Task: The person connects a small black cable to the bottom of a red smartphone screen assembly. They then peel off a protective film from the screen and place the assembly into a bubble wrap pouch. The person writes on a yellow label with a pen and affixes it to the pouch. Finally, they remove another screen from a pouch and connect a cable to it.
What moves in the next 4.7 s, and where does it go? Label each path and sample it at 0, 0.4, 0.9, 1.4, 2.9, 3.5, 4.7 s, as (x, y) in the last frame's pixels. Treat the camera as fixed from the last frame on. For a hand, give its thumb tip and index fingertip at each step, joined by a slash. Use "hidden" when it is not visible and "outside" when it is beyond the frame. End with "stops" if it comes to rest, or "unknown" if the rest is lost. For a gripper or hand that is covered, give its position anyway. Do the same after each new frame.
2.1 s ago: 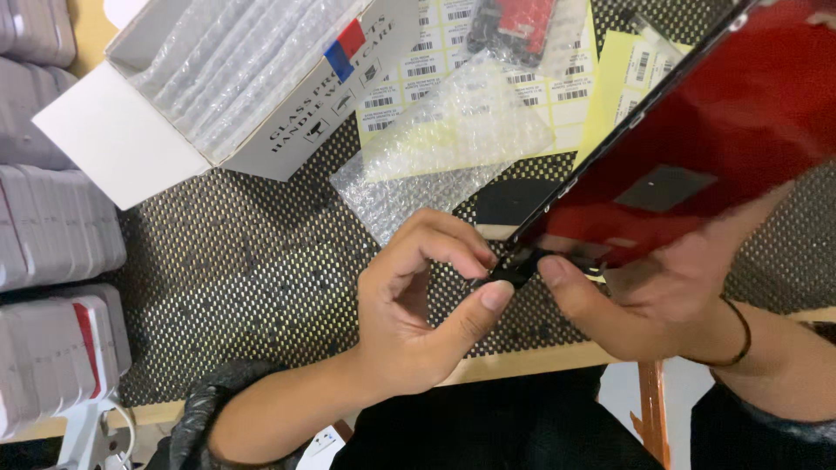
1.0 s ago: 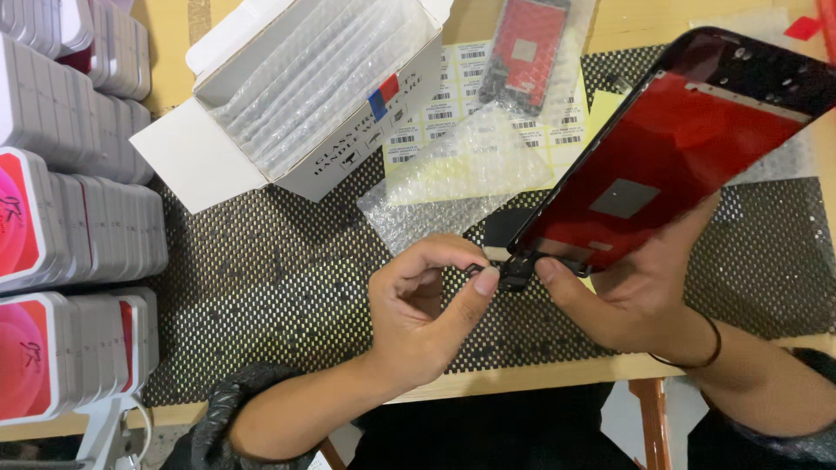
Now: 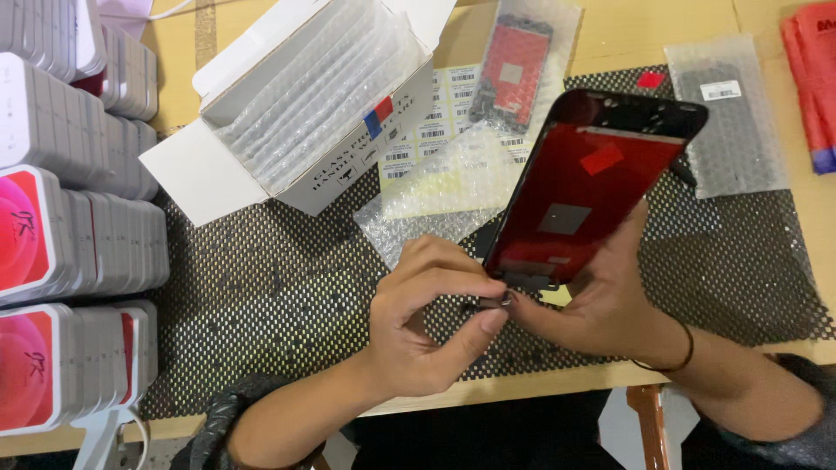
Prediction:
red-backed smartphone screen assembly: (584, 192) (556, 196) (557, 193) (549, 188) (485, 191) (491, 187) (584, 147)
left hand: (500, 310)/(500, 290) (486, 289)/(479, 260) (504, 294)/(483, 257) (505, 294)/(487, 256) (477, 258)/(484, 223) (454, 264)/(489, 233) (460, 264)/(471, 246)
right hand: (504, 294)/(591, 185) (504, 273)/(556, 188) (504, 263)/(554, 180) (513, 240)/(540, 174) (510, 267)/(492, 205) (511, 256)/(491, 193) (569, 229)/(585, 140)

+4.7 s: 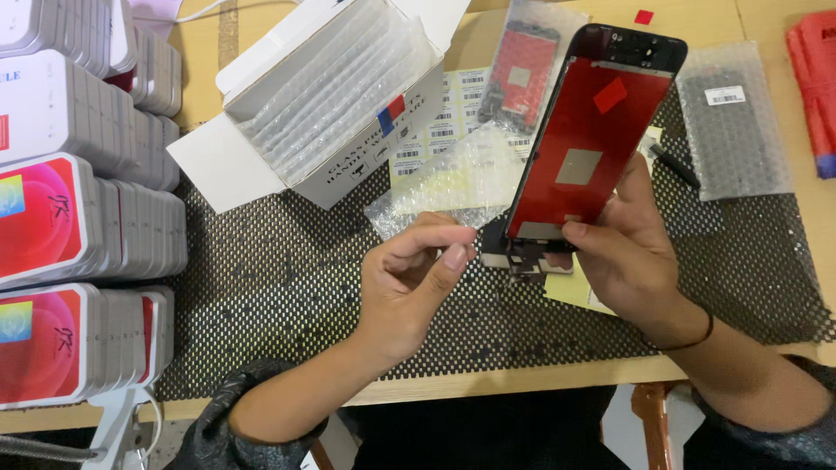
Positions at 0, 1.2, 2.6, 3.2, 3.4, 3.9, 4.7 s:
red-backed smartphone screen assembly: (588, 146) (567, 151) (520, 182) (520, 193) (520, 189) (563, 161) (500, 186)
left hand: (467, 254)/(478, 238) (464, 251)/(472, 240) (494, 262)/(500, 249) (505, 267)/(492, 251) (506, 267)/(496, 247) (472, 256)/(478, 218) (484, 257)/(448, 211)
right hand: (572, 225)/(589, 140) (554, 228)/(574, 151) (514, 256)/(522, 204) (503, 254)/(518, 206) (502, 254)/(517, 199) (535, 237)/(560, 173) (520, 248)/(497, 195)

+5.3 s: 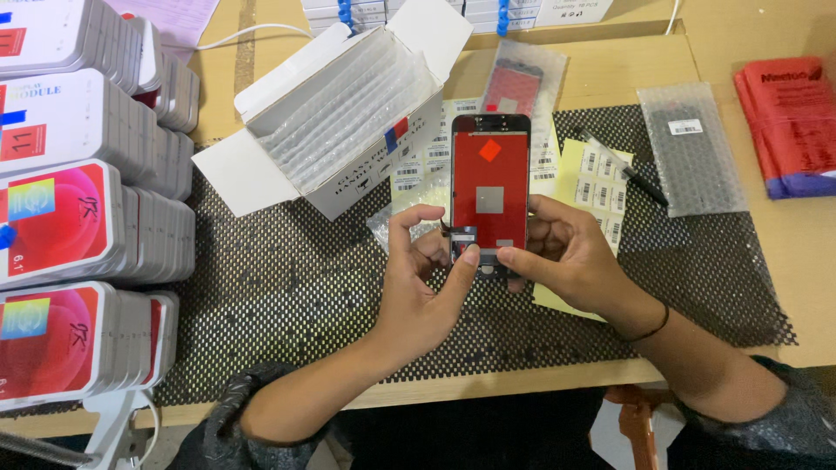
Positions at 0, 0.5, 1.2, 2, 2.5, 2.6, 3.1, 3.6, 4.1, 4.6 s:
red-backed smartphone screen assembly: (490, 192) (534, 209) (519, 217) (517, 232) (513, 234) (506, 226) (460, 186) (452, 172) (465, 178) (474, 190)
clear protective film: hidden hidden hidden hidden (517, 236) (513, 235) (484, 262) (536, 257) (556, 256) (563, 253)
left hand: (477, 253)/(445, 210) (469, 257)/(461, 203) (476, 241)/(505, 259) (512, 304)/(515, 263) (513, 296)/(510, 268) (511, 289)/(504, 260) (477, 251)/(452, 208) (479, 252)/(443, 189) (482, 271)/(443, 190) (488, 277)/(454, 203)
right hand: (500, 257)/(490, 208) (567, 202)/(583, 123) (565, 175)/(578, 144) (549, 174)/(555, 156) (530, 193)/(536, 193) (518, 215)/(519, 212) (504, 304)/(502, 302) (632, 251)/(627, 250) (656, 237)/(649, 228) (647, 237)/(640, 228)

